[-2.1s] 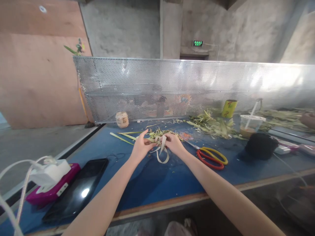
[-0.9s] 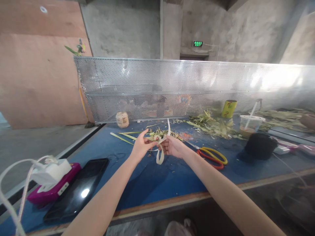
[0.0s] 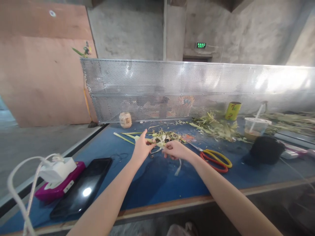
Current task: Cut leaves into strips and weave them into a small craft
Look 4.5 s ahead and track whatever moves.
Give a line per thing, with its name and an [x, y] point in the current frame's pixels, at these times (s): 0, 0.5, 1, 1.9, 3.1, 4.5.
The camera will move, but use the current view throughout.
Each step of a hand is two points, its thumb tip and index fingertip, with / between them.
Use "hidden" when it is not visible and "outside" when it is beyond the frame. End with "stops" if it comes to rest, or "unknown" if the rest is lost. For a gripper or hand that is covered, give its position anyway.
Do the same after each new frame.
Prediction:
left hand: [157, 144]/[147, 128] [162, 149]/[156, 130] [163, 144]/[152, 131] [163, 150]/[149, 132] [166, 149]/[148, 132] [167, 153]/[152, 134]
right hand: [162, 151]/[165, 154] [163, 139]/[161, 146] [166, 134]/[159, 141] [163, 145]/[159, 140] [164, 139]/[166, 142] [164, 143]/[159, 149]

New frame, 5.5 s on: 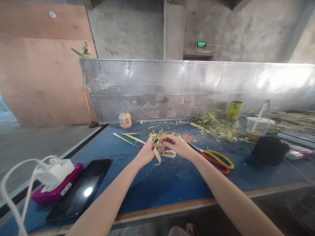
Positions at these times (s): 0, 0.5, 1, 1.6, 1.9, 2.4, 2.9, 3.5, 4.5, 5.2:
woven leaf strip craft: [161, 148] [161, 146] [166, 148] [162, 145] [161, 146] [160, 148] [158, 148] [157, 147] [160, 138] [161, 139]
right hand: [164, 143]/[159, 142] [162, 146]/[159, 144] [178, 126]/[175, 128] [167, 143]/[166, 148] [167, 148]/[164, 147] [166, 149]/[163, 149] [164, 149]/[162, 149] [165, 148]/[163, 149] [169, 137]/[169, 133] [166, 138]/[168, 130]

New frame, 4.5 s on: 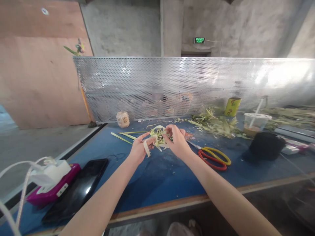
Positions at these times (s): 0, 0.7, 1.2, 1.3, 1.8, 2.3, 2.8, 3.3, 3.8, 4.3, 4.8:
right hand: [165, 135]/[165, 131] [163, 136]/[164, 128] [161, 139]/[159, 136] [161, 139]/[158, 139] [159, 141]/[158, 138] [159, 140]/[159, 140] [158, 141]/[159, 142] [159, 141]/[161, 142] [156, 145]/[156, 147] [154, 147]/[160, 147] [157, 144]/[160, 145]

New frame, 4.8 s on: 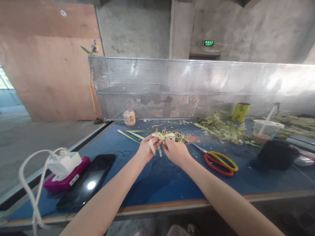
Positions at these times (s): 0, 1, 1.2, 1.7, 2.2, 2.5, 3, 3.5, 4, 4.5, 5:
left hand: [158, 137]/[157, 134] [158, 136]/[155, 131] [158, 136]/[155, 131] [158, 137]/[155, 131] [165, 142]/[158, 128] [165, 141]/[157, 128] [159, 135]/[151, 126] [165, 139]/[158, 127] [167, 142]/[155, 125] [167, 143]/[157, 125] [167, 142]/[158, 126]
right hand: [163, 144]/[166, 145] [167, 145]/[167, 153] [168, 146]/[167, 150] [166, 141]/[163, 144] [165, 145]/[159, 141] [164, 145]/[159, 145] [166, 144]/[163, 145] [170, 141]/[166, 136] [167, 140]/[165, 137] [167, 138]/[167, 141] [176, 132]/[176, 140]

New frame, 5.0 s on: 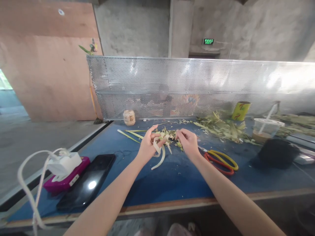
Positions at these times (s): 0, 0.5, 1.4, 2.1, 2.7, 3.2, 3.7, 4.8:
left hand: [167, 142]/[158, 126] [170, 143]/[165, 131] [166, 138]/[154, 126] [162, 136]/[152, 125] [169, 146]/[164, 135] [168, 142]/[159, 128] [168, 142]/[157, 126] [161, 134]/[154, 125]
right hand: [176, 131]/[176, 139] [168, 138]/[168, 143] [165, 142]/[163, 143] [166, 140]/[167, 142] [166, 140]/[167, 141] [168, 141]/[166, 141] [169, 140]/[170, 145] [171, 140]/[164, 138]

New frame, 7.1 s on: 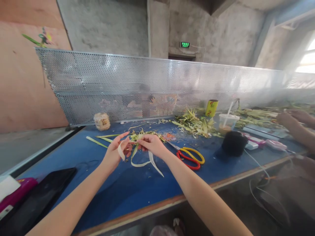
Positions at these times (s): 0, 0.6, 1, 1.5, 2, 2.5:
left hand: [131, 139]/[129, 133] [134, 141]/[126, 133] [136, 143]/[113, 129] [135, 143]/[116, 131] [137, 146]/[119, 129] [130, 142]/[110, 131]

